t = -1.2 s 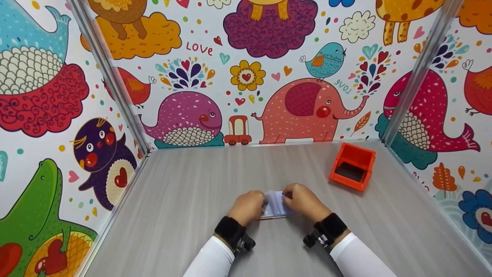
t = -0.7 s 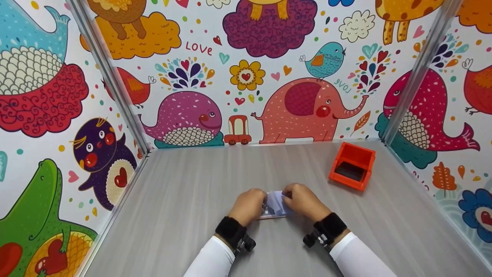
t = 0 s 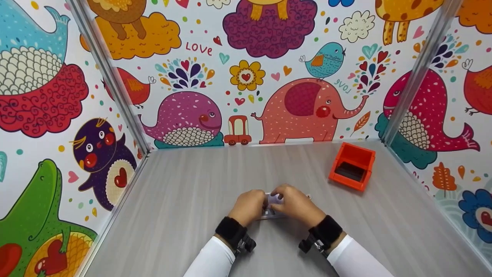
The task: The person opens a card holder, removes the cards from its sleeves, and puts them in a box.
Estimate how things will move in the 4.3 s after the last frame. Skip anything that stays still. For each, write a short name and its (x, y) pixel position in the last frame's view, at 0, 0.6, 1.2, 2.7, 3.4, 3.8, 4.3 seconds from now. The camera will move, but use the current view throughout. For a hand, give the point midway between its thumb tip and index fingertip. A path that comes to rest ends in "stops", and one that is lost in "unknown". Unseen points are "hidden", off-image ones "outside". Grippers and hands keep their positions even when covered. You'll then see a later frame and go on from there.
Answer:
right hand: (272, 205) (283, 198) (284, 201) (276, 205) (278, 202) (278, 200) (274, 204)

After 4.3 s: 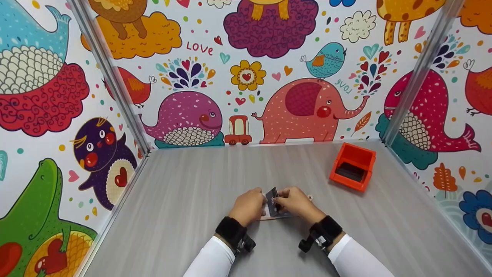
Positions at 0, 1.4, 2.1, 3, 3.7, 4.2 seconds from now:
dark gray VIP card: (272, 202) (349, 163) (345, 169) stops
right hand: (274, 204) (354, 168) (352, 177) (347, 183) (344, 175) (341, 174)

